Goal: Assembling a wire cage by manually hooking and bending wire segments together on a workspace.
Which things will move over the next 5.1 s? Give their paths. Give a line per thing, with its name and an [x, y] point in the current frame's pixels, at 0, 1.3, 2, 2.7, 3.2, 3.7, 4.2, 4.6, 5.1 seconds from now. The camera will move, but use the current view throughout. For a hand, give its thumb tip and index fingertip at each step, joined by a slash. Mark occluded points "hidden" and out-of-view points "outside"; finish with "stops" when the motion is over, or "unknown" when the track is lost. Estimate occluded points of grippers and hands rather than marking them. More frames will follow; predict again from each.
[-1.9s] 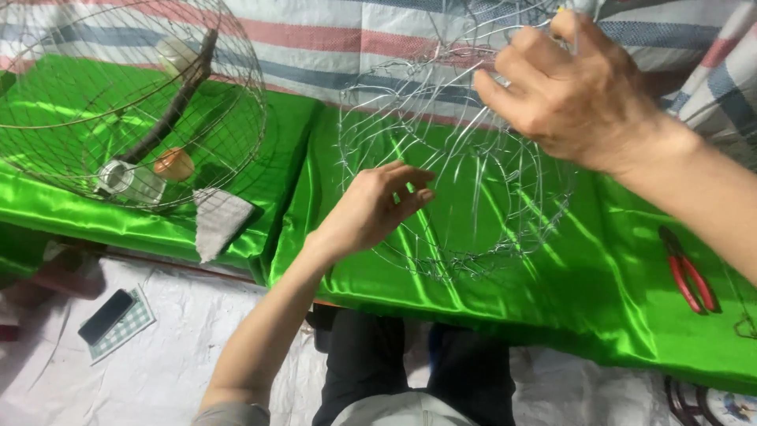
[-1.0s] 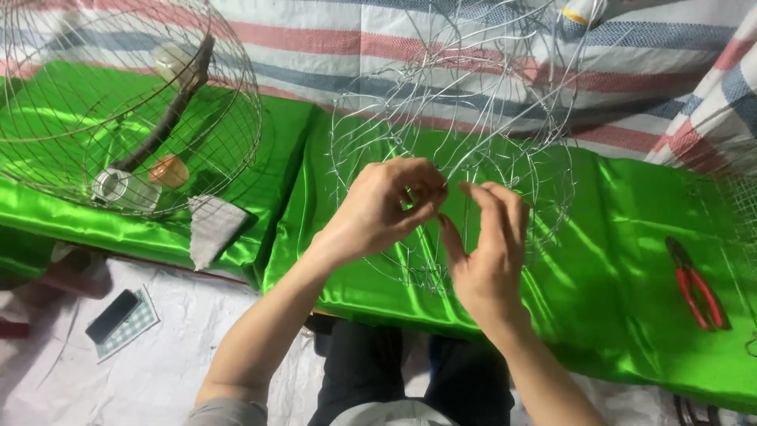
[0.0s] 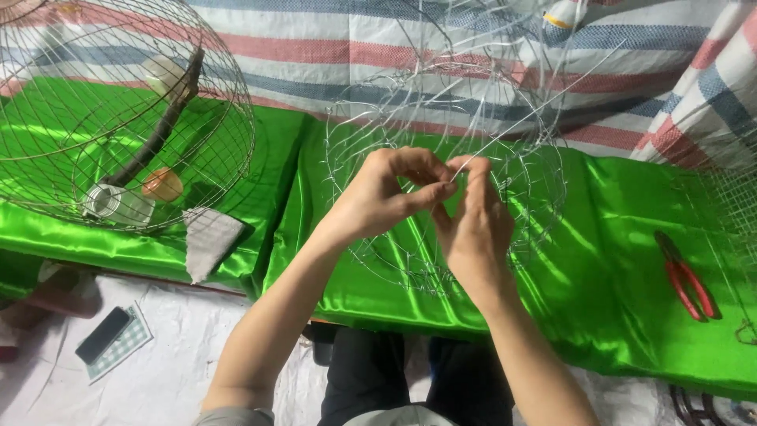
unfinished silver wire cage: [447, 154] [450, 157] [460, 171] [462, 168] [452, 164] [445, 162] stops
left hand: [452, 193]/[453, 189] [455, 173]/[452, 163] [438, 152]/[435, 160] [422, 171]/[433, 153] [431, 182]/[424, 177] [428, 179]/[424, 173] [428, 183]/[427, 172] [430, 180]/[429, 173] [410, 209]/[414, 205]
right hand: [432, 199]/[455, 167] [436, 201]/[444, 169] [418, 189]/[445, 163] [425, 193]/[444, 160] [433, 204]/[440, 180] [431, 193]/[446, 178] stops

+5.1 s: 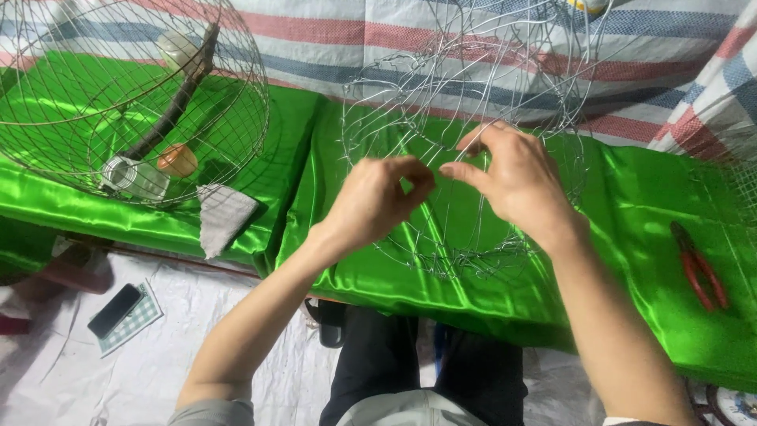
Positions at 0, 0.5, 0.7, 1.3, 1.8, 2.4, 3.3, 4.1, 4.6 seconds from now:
left hand: [427, 183]/[432, 179] [406, 266]/[404, 252] [413, 280]/[414, 259] [405, 273]/[417, 259] [430, 199]/[431, 187] [440, 165]/[447, 144] [445, 176]/[461, 144] [455, 184]/[462, 146] [453, 184]/[459, 145]
right hand: [451, 169]/[464, 155] [453, 180]/[468, 158] [451, 176]/[468, 155] [455, 173]/[468, 156] [450, 178]/[465, 160] [441, 167]/[472, 135] [443, 168]/[474, 152] [495, 158]/[481, 144] [500, 159]/[500, 135]

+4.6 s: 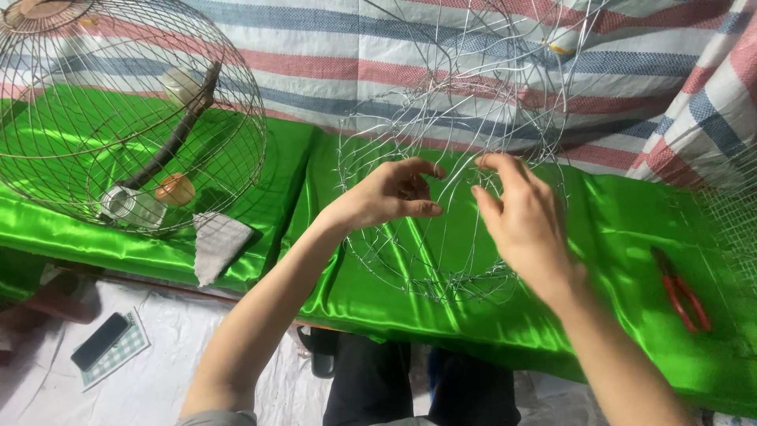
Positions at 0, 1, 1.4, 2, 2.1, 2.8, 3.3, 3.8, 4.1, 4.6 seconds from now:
left hand: [441, 216]/[445, 179] [447, 215]/[446, 181] [446, 216]/[447, 179] [445, 208]/[447, 175] [449, 208]/[449, 175] [455, 187]/[448, 175] stops
right hand: [484, 193]/[483, 171] [462, 191]/[470, 187] [471, 188]/[465, 166] [471, 192]/[458, 153] [470, 193]/[455, 156] [468, 182]/[459, 185] [475, 171]/[473, 146] [479, 169]/[481, 136] [485, 164]/[491, 136] [498, 150]/[499, 139]

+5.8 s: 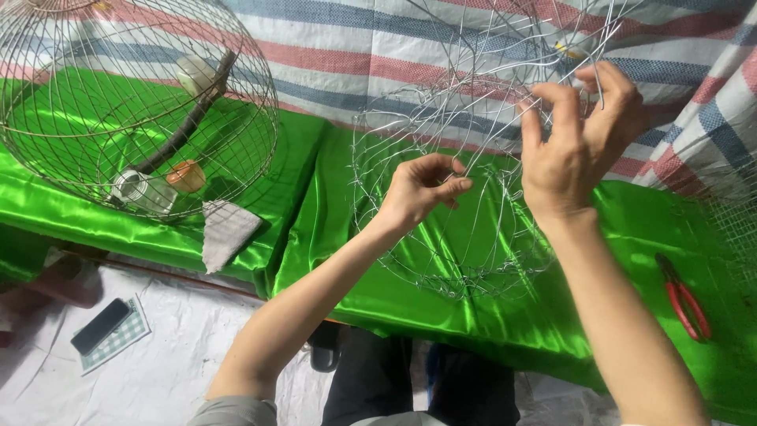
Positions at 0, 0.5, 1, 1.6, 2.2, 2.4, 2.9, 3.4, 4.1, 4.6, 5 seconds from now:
unfinished silver wire cage: [468, 160] [472, 158] [469, 161] [464, 168] [465, 168] [466, 165] [465, 168] [469, 159] [494, 135] [474, 162] [468, 162]
left hand: [467, 186]/[465, 174] [464, 214]/[467, 175] [455, 238]/[464, 176] [442, 235]/[458, 177] [439, 230]/[459, 181] [435, 226]/[453, 179] [435, 218]/[454, 177] [449, 202]/[463, 167] [488, 149]/[489, 131] [456, 217]/[461, 176] [447, 210]/[454, 169]
right hand: [521, 93]/[547, 89] [517, 108]/[550, 104] [503, 145]/[528, 126] [516, 150]/[537, 162] [502, 159]/[491, 155] [501, 160]/[489, 158] [505, 171]/[496, 162] [517, 149]/[508, 145] [561, 90]/[555, 89] [521, 152]/[505, 150] [505, 174]/[486, 175]

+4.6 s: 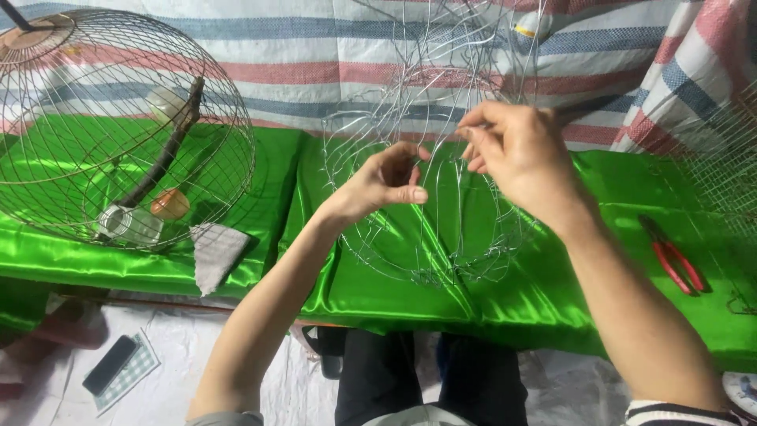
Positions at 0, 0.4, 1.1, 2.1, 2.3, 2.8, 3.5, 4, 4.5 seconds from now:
left hand: [427, 203]/[428, 163] [419, 198]/[422, 158] [422, 222]/[430, 170] [429, 224]/[438, 167] [432, 217]/[437, 168] [436, 214]/[441, 169] [446, 207]/[444, 171] [448, 199]/[441, 174] [449, 184]/[443, 170]
right hand: [474, 131]/[460, 131] [459, 153]/[443, 157] [460, 144]/[453, 145] [468, 144]/[460, 143] [466, 135]/[458, 134] [449, 143]/[445, 134] [436, 182]/[444, 111] [447, 187]/[444, 118] [458, 188]/[460, 130]

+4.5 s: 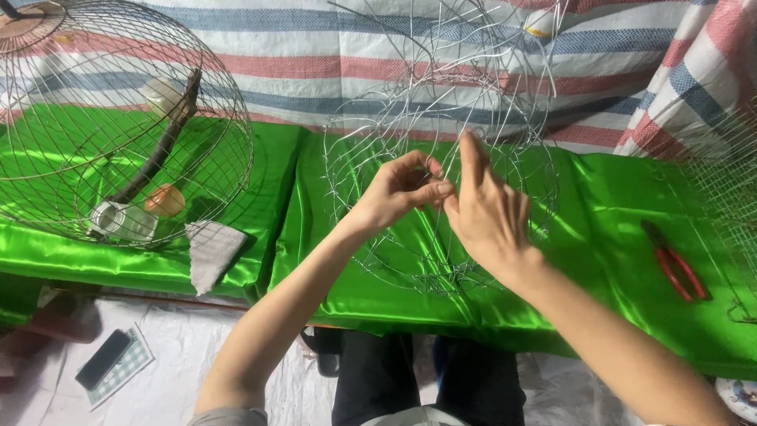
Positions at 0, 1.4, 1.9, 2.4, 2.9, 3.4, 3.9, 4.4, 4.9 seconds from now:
left hand: [452, 190]/[446, 174] [440, 221]/[447, 200] [431, 225]/[434, 199] [446, 210]/[451, 208] [428, 215]/[442, 211] [413, 238]/[429, 231] [408, 242]/[417, 238] [405, 244]/[415, 236] [413, 248]/[426, 240]
right hand: [461, 193]/[465, 134] [432, 177]/[446, 158] [435, 176]/[444, 170] [434, 174]/[442, 169] [435, 173]/[439, 172] [443, 172]/[444, 175] [445, 176]/[444, 176] [437, 192]/[448, 175] [449, 177]/[456, 184]

